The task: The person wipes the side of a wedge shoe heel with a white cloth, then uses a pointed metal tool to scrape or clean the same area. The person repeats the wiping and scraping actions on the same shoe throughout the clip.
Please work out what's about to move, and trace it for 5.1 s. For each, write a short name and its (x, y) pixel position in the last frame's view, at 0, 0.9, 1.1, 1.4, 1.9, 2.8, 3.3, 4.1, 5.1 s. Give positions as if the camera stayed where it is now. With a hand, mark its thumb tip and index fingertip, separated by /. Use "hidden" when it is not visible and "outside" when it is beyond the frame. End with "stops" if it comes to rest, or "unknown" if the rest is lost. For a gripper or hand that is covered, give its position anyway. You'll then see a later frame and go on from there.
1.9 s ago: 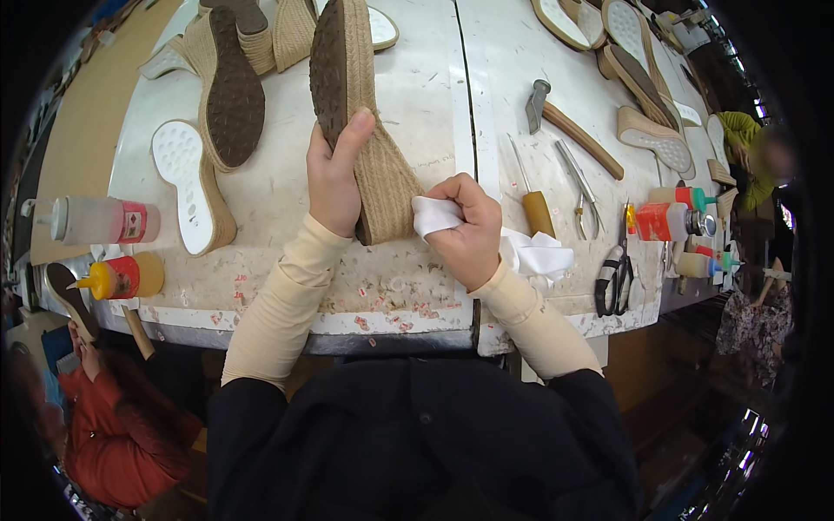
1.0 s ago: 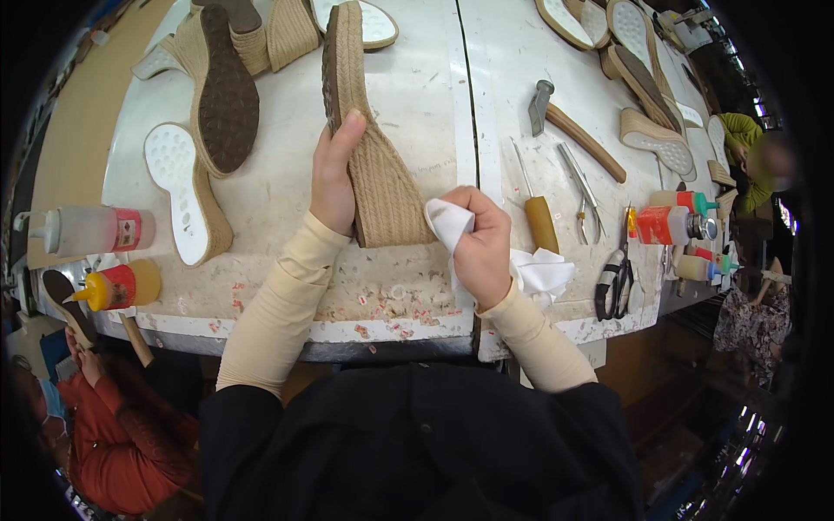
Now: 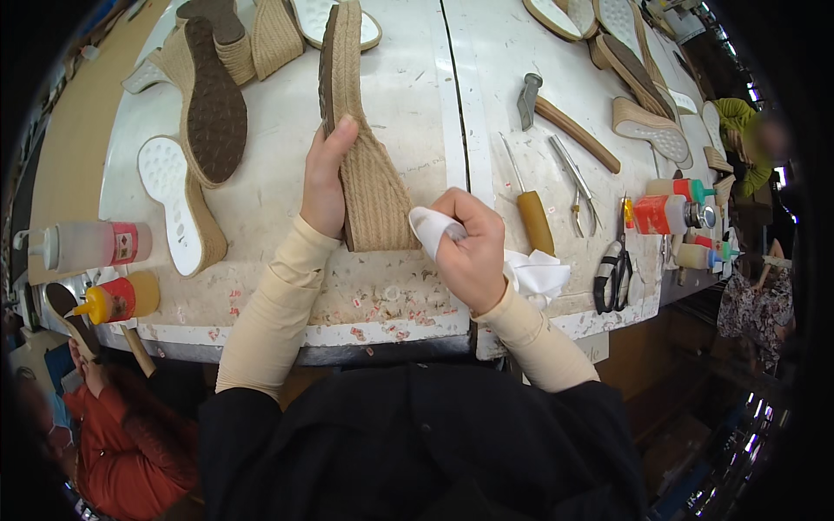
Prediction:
jute-wrapped wedge shoe sole: (361, 147) (364, 144) (361, 145) (361, 143) (361, 141) (345, 149) (347, 148) (346, 165) (349, 167)
white cloth: (435, 231) (437, 228) (431, 221) (430, 221) (432, 230) (543, 282) (633, 269) (639, 242) (515, 247)
left hand: (335, 121)/(357, 122) (349, 130)/(358, 117) (351, 131)/(359, 115) (346, 129)/(358, 114) (343, 129)/(356, 115) (313, 114)/(350, 122) (338, 121)/(350, 106) (337, 105)/(325, 111) (335, 116)/(299, 87)
right hand: (414, 201)/(427, 219) (419, 212)/(431, 223) (419, 217)/(431, 226) (417, 217)/(431, 226) (413, 212)/(428, 222) (548, 225)/(544, 216) (709, 245)/(712, 239) (701, 206)/(699, 208) (418, 225)/(426, 228)

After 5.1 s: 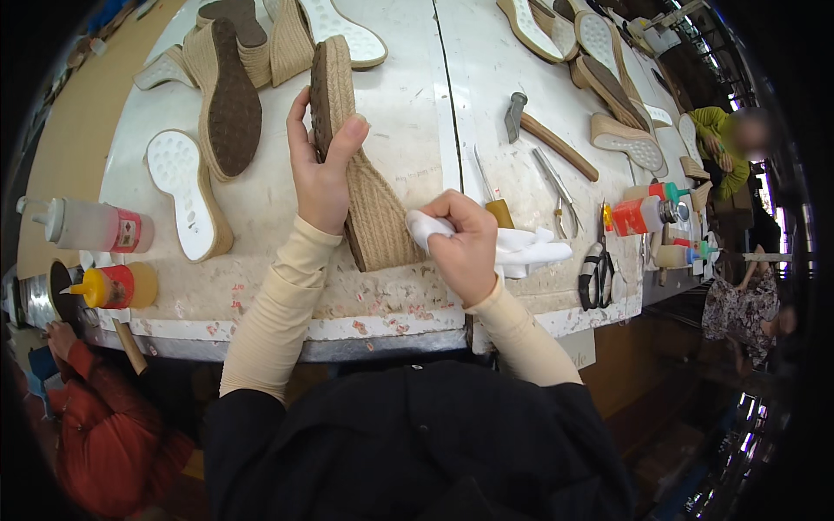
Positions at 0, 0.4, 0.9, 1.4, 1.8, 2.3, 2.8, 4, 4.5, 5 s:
white cloth: (506, 244) (504, 245) (506, 246) (506, 248) (504, 246) (506, 249) (502, 245) (497, 244) (495, 239) (495, 227)
left hand: (350, 120)/(315, 94) (361, 126)/(321, 92) (364, 132)/(322, 89) (363, 133)/(322, 89) (362, 133)/(323, 89) (351, 132)/(320, 91) (350, 127)/(319, 93) (328, 115)/(313, 110) (336, 116)/(320, 104) (337, 117)/(323, 103)
right hand: (418, 225)/(425, 227) (414, 232)/(427, 234) (415, 236)/(432, 243) (414, 239)/(432, 243) (415, 237)/(429, 241) (410, 241)/(424, 243) (413, 235)/(427, 237) (407, 215)/(407, 218) (410, 209)/(414, 218) (410, 174)/(409, 181)

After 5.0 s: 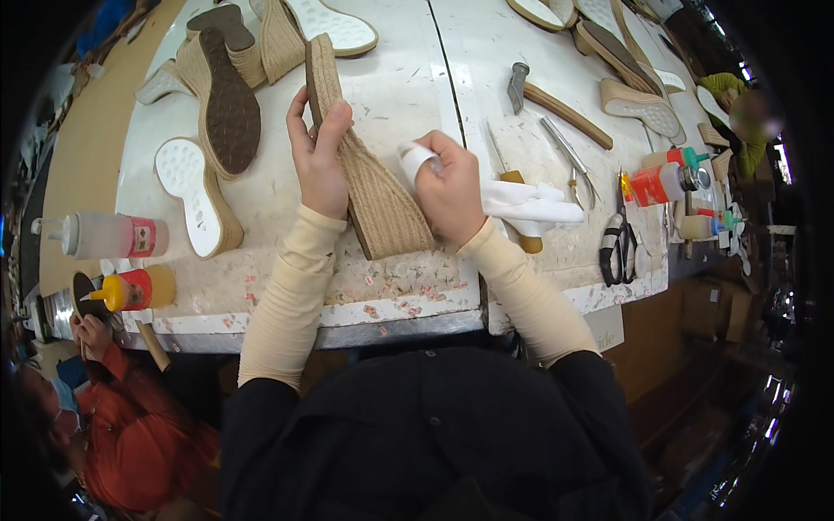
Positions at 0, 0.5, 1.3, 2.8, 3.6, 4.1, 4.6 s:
jute-wrapped wedge shoe sole: (361, 164) (356, 163) (358, 160) (356, 160) (359, 162) (391, 188) (372, 179)
white cloth: (504, 201) (502, 207) (514, 213) (514, 211) (498, 204) (467, 196) (467, 183)
left hand: (329, 105)/(316, 93) (331, 104)/(313, 95) (352, 112)/(314, 89) (338, 103)/(307, 93) (323, 100)/(318, 96) (343, 117)/(416, 111) (320, 117)/(406, 104)
right hand: (411, 153)/(411, 161) (413, 193)/(423, 195) (428, 218)/(417, 203) (421, 197)/(419, 195) (516, 156)/(514, 139) (475, 159)/(485, 148) (497, 152)/(500, 137)

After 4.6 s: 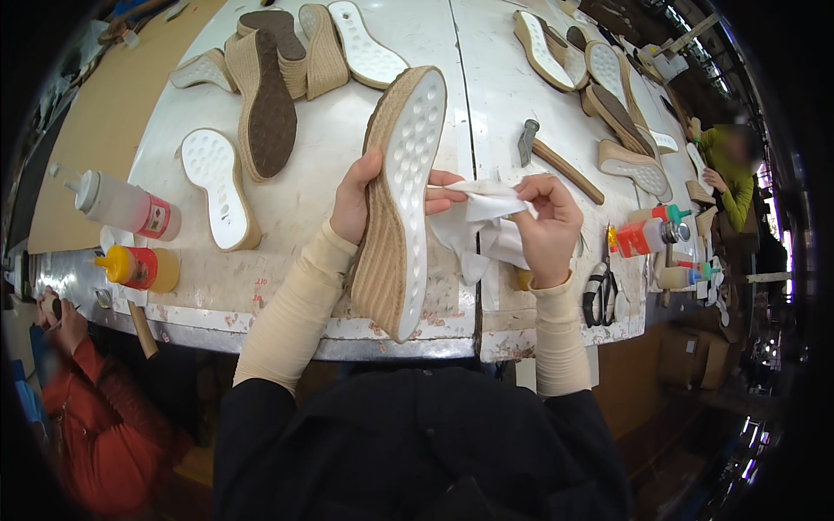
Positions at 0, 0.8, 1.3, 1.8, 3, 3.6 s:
jute-wrapped wedge shoe sole: (397, 206) (385, 192) (369, 187) (375, 190) (370, 187) (371, 180)
white cloth: (480, 221) (638, 295) (651, 296) (644, 287) (521, 262) (511, 260)
left hand: (366, 141)/(435, 144) (363, 127)/(365, 135) (356, 125)/(346, 130) (361, 125)/(353, 132) (366, 122)/(329, 113) (375, 127)/(334, 109)
right hand: (507, 198)/(511, 185) (716, 280)/(713, 264) (693, 259)/(704, 262) (679, 236)/(673, 234) (439, 250)/(447, 240) (434, 242)/(439, 237)

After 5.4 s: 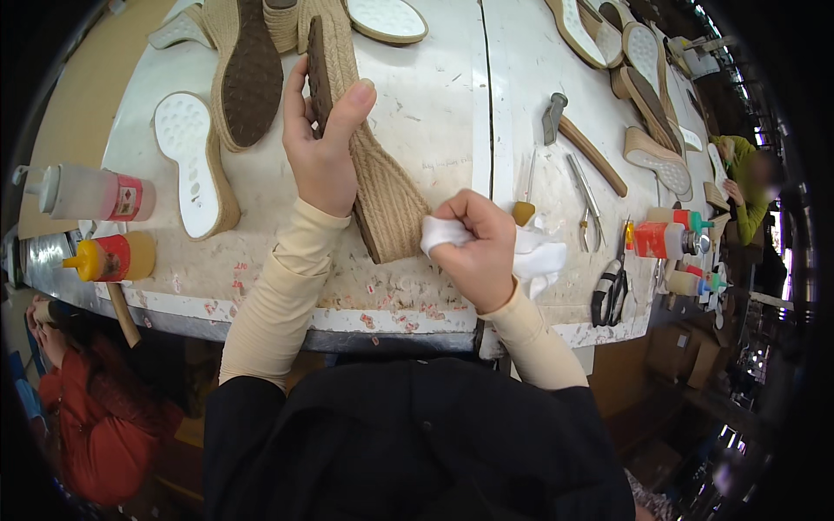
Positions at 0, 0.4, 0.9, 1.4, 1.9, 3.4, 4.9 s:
right hand: (433, 219)/(441, 219) (429, 221)/(439, 215) (430, 220)/(439, 214) (430, 215)/(437, 207) (429, 213)/(442, 211) (431, 218)/(446, 217) (436, 231)/(453, 231)

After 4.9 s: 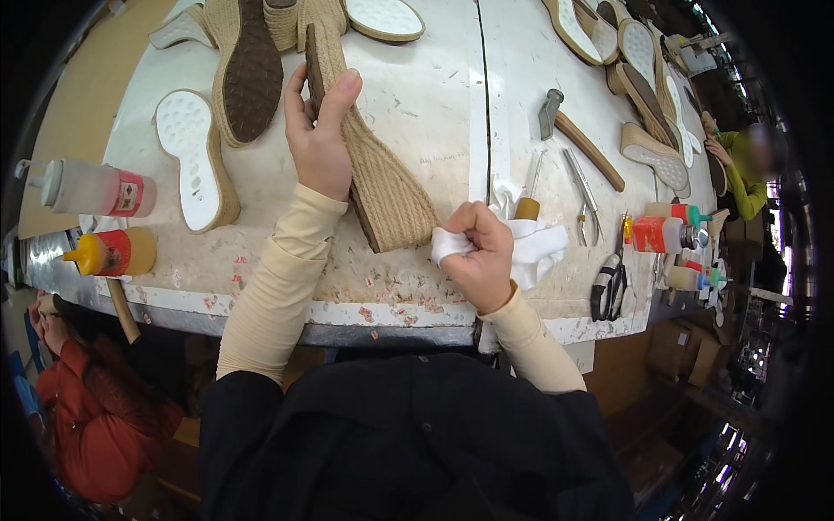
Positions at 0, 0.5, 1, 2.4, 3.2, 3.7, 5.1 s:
white cloth: (524, 246) (517, 240) (524, 235) (519, 230) (519, 225) (516, 224) (523, 221)
right hand: (434, 229)/(450, 229) (430, 218)/(444, 221) (428, 222)/(436, 212) (428, 220)/(435, 211) (424, 214)/(433, 207) (424, 214)/(436, 209) (426, 216)/(442, 213)

